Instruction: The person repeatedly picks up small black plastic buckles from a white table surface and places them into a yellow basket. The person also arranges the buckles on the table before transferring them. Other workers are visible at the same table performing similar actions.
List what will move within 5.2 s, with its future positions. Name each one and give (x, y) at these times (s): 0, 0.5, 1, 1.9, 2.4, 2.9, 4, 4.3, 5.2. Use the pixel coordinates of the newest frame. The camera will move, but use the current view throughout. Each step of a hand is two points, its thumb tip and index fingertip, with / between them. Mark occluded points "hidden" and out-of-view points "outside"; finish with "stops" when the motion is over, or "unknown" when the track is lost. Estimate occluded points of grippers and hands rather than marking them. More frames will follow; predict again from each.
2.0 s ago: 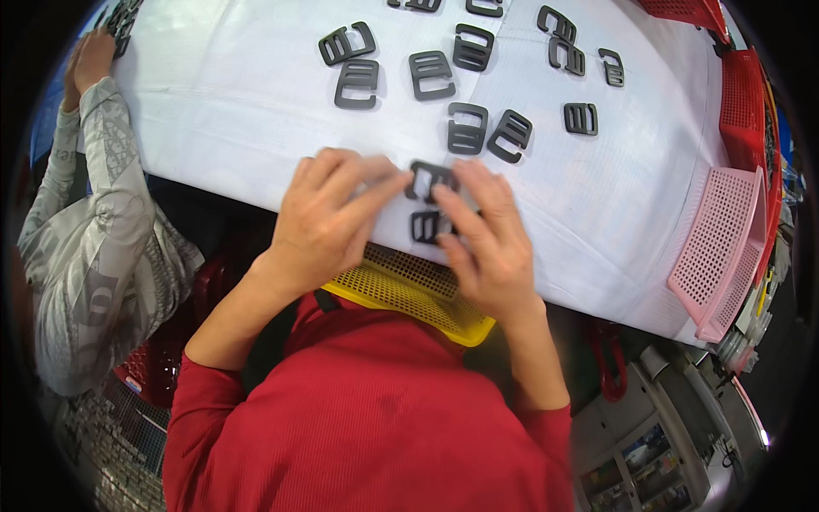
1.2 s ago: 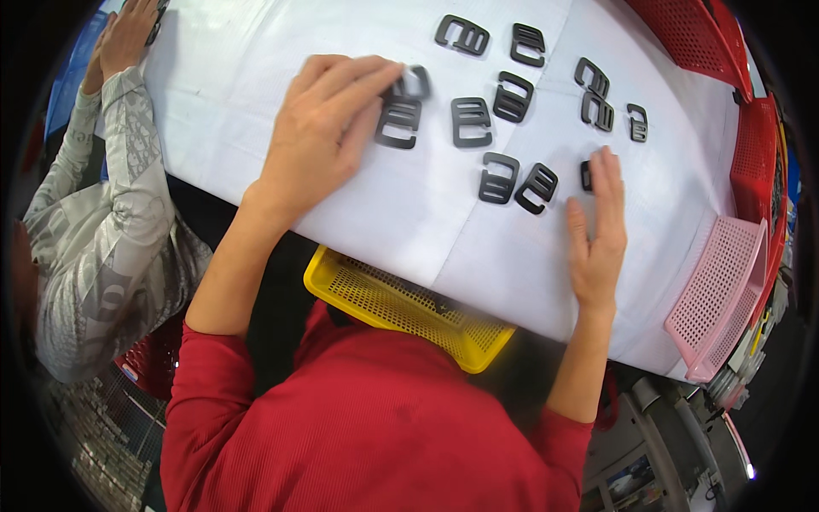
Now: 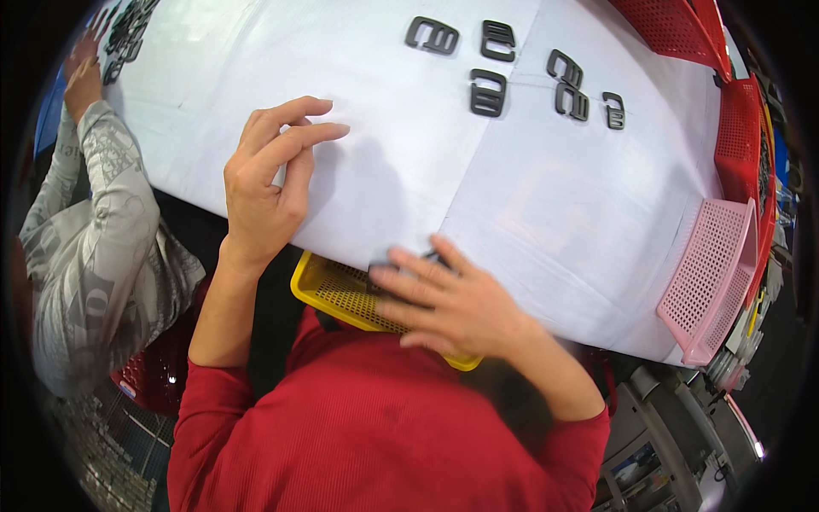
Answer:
black plastic buckle: (572, 102) (565, 104) (521, 193) (521, 193) (521, 193) (527, 180) hidden hidden hidden
black plastic buckle: (613, 110) (613, 110) (613, 110) (613, 110) (547, 124) (541, 109) hidden hidden hidden
black plastic buckle: (498, 40) (495, 41) (459, 132) (459, 132) (459, 132) (459, 132) hidden hidden hidden
left hand: (298, 148)/(336, 128) (455, 74)/(500, 33) (348, 141)/(363, 68) (276, 138)/(274, 86) (271, 134)/(269, 83) (283, 134)/(279, 81) (290, 22)/outside outside (343, 108)/(366, 86)
right hand: (404, 342)/(389, 307) (554, 89)/(572, 55) (568, 188)/(582, 151) (551, 181)/(557, 137) (525, 141)/(558, 104) (471, 170)/(500, 96) (420, 341)/(404, 320) (417, 316)/(397, 305) (522, 184)/(534, 148)

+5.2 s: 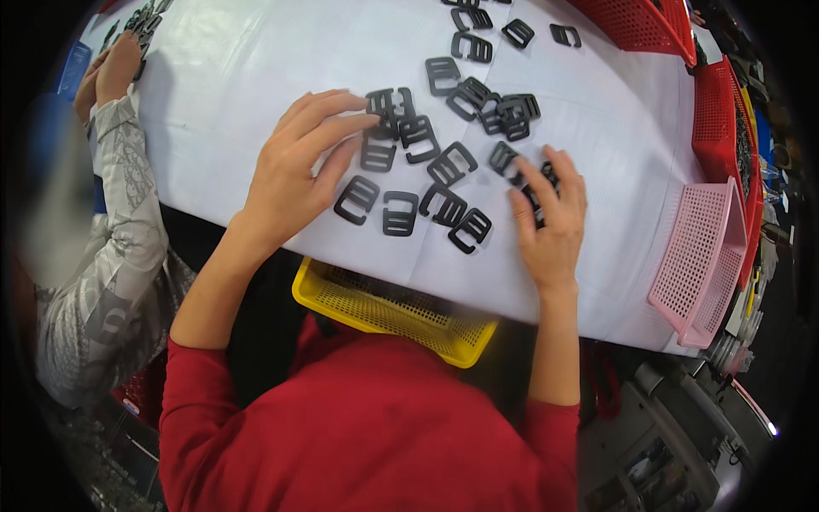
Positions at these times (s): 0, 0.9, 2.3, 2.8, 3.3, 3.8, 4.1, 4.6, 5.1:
black plastic buckle: hidden hidden (349, 162) (349, 162) (349, 162) (349, 162) (349, 162) (343, 163) (403, 216)
black plastic buckle: hidden hidden (508, 240) (506, 245) (503, 243) (481, 258) (462, 270) hidden hidden
black plastic buckle: hidden hidden (459, 176) (459, 176) (459, 176) (459, 176) (459, 176) (459, 176) (452, 209)
left hand: (351, 138)/(370, 118) (407, 159)/(426, 135) (363, 228)/(382, 202) (334, 217)/(348, 195) (392, 263)/(400, 238) (387, 262)/(399, 235) (376, 261)/(393, 240) (308, 191)/(318, 164) (389, 189)/(414, 162)
right hand: (510, 196)/(518, 163) (462, 179)/(468, 153) (480, 257)/(492, 226) (489, 275)/(503, 245) (494, 273)/(537, 241) (479, 281)/(497, 258) (435, 281)/(451, 249) (421, 341)/(419, 325) (439, 255)/(450, 226)

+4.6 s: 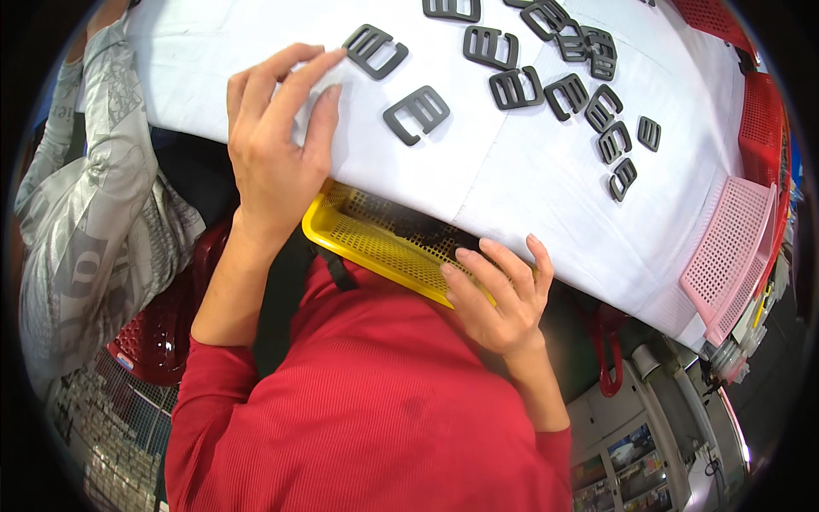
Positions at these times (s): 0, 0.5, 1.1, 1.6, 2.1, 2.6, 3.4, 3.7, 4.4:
black plastic buckle: (375, 51) (448, 122) (448, 122) (448, 122) hidden hidden hidden hidden hidden
black plastic buckle: (416, 115) (416, 115) (416, 115) (416, 115) (459, 165) hidden hidden hidden hidden
black plastic buckle: (452, 5) (452, 5) (450, 12) (430, 74) (458, 64) hidden hidden hidden hidden
black plastic buckle: (490, 47) (490, 50) (484, 94) (484, 94) (494, 88) hidden hidden hidden hidden
black plastic buckle: (516, 88) (504, 130) (490, 164) (493, 160) (491, 164) hidden hidden hidden hidden
black plastic buckle: (566, 96) (566, 96) (536, 115) (540, 145) (549, 156) hidden hidden hidden hidden
black plastic buckle: (622, 179) (622, 179) (622, 179) (622, 179) (622, 179) (622, 176) (592, 209) stops
left hand: (324, 89)/(341, 54) (430, 93)/(466, 62) (397, 32)/(449, 3) (328, 100)/(367, 58) (481, 194)/(535, 156) (496, 263)/(532, 257) (559, 69)/(590, 46) (542, 144)/(586, 115) (463, 117)/(505, 63)
right hand: (446, 288)/(447, 268) (481, 183)/(499, 150) (496, 178)/(512, 146) (509, 209)/(516, 173) (571, 220)/(580, 191) (607, 189)/(624, 168) (589, 122)/(600, 101) (625, 131)/(623, 114) (591, 85)/(602, 60)

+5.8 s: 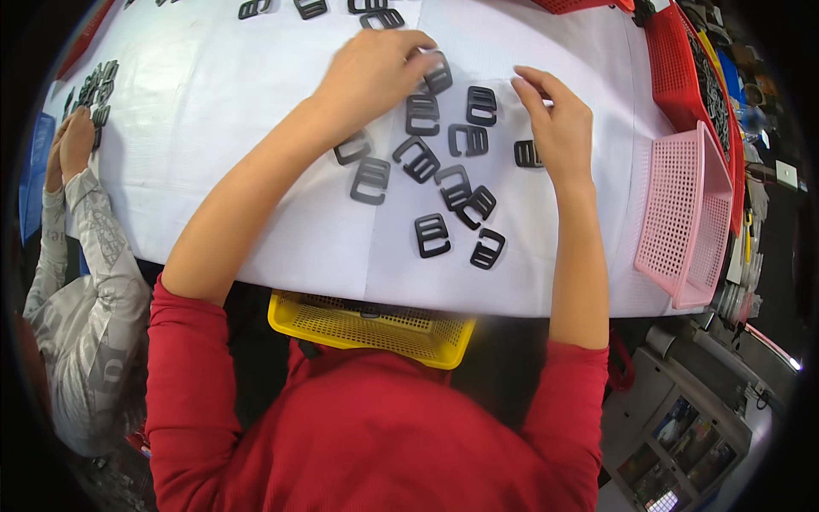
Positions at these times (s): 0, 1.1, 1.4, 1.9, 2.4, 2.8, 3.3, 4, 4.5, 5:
black plastic buckle: (488, 248) (489, 253) (477, 269) (446, 276) hidden hidden hidden hidden hidden hidden
black plastic buckle: (529, 154) (513, 194) (462, 238) (433, 240) hidden hidden hidden hidden hidden hidden
black plastic buckle: (431, 236) (429, 231) (409, 235) (409, 235) hidden hidden hidden hidden hidden hidden
black plastic buckle: (476, 206) (476, 206) (476, 206) (414, 269) hidden hidden hidden hidden hidden hidden
black plastic buckle: (453, 187) (453, 187) (453, 187) (453, 187) (453, 187) (410, 156) (428, 232) (444, 244) (442, 242) (434, 240)
black plastic buckle: (370, 180) (370, 180) (370, 180) (370, 180) (370, 180) (384, 189) (403, 198) (417, 221) (394, 259) (394, 259)
black plastic buckle: (416, 159) (416, 159) (416, 159) (416, 159) (416, 159) hidden hidden (334, 198) (358, 200) (364, 205)
black plastic buckle: (468, 140) (468, 140) (468, 140) (468, 140) (468, 140) (468, 140) (477, 147) (462, 201) (467, 201) (437, 191)
black plastic buckle: (422, 114) (422, 114) (422, 114) (422, 114) (422, 114) (422, 114) (426, 128) (410, 165) stops
left hand: (428, 63)/(427, 54) (389, 261)/(426, 241) (350, 250)/(381, 223) (262, 206)/(277, 181) (275, 207)/(291, 183) (343, 203)/(374, 178) (396, 163)/(429, 121) (315, 191)/(328, 139) (342, 220)/(350, 171) (217, 190)/(223, 150)
right hand: (511, 86)/(512, 76) (489, 223)/(507, 188) (464, 266)/(472, 231) (422, 271)/(427, 230) (388, 342)/(379, 310) (406, 229)/(408, 185) (419, 182)/(428, 138) (413, 250)/(426, 213) (447, 252)/(472, 207) (419, 248)/(427, 202)

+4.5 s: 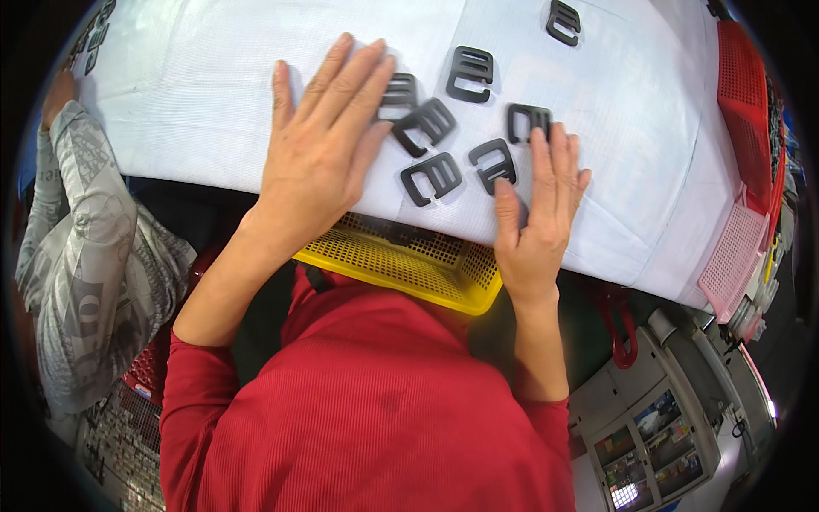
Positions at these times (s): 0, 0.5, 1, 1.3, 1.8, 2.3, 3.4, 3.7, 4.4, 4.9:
black plastic buckle: (529, 124) (498, 104) (499, 105) (499, 105) hidden hidden hidden hidden hidden hidden
black plastic buckle: hidden outside outside outside outside outside (545, 102) (544, 109) stops
black plastic buckle: hidden hidden hidden hidden hidden hidden outside outside (471, 20) (480, 21)
black plastic buckle: hidden hidden hidden hidden hidden hidden (558, 19) (553, 27) (546, 62) (556, 63)
left hand: (371, 124)/(389, 63) (212, 81)/(225, 34) (210, 86)/(222, 41) (214, 80)/(231, 38) (248, 58)/(271, 34) unknown
right hand: (496, 181)/(536, 131) (466, 169)/(485, 113) (562, 154)/(539, 119) (535, 126)/(530, 86) (395, 279)/(376, 244) outside (561, 109)/(567, 93) (551, 45)/(558, 31) (553, 93)/(567, 65) (555, 78)/(558, 69)

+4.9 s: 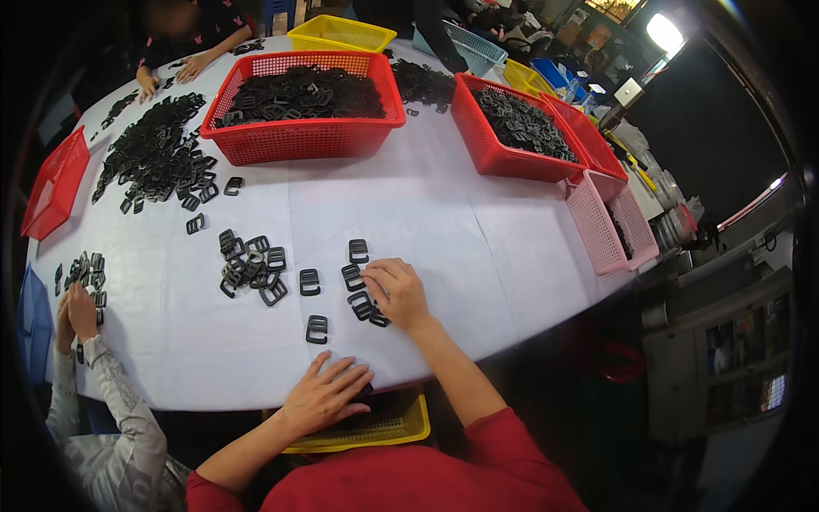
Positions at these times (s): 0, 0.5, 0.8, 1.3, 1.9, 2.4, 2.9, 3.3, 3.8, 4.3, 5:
black plastic buckle: (365, 388) hidden hidden hidden hidden (343, 381) stops
black plastic buckle: (310, 282) (310, 282) (310, 282) (310, 282) (310, 282) (310, 282) (324, 304) stops
bunch of black plastic buckles: (252, 266) (252, 266) (252, 266) (252, 266) (252, 266) (252, 266) (252, 266) (252, 266) (239, 258) (245, 250) (245, 250)
left hand: (363, 404)/(368, 376) (360, 394)/(360, 380) (363, 398)/(365, 384) (361, 399)/(362, 385) (365, 398)/(366, 383) (310, 364)/(316, 346) (286, 327)/(284, 305) (277, 316)/(277, 295) (242, 307)/(235, 287) (238, 275)/(240, 254) (250, 286)/(248, 267)
right hand: (366, 280)/(364, 274) (369, 277)/(368, 272) (367, 278)/(365, 274) (365, 279)/(364, 276) (369, 277)/(366, 273) (381, 295)/(375, 286) (322, 293)/(318, 281) (314, 261)/(308, 247) (258, 259)/(255, 250) (275, 275)/(273, 257) (294, 243)/(291, 226)

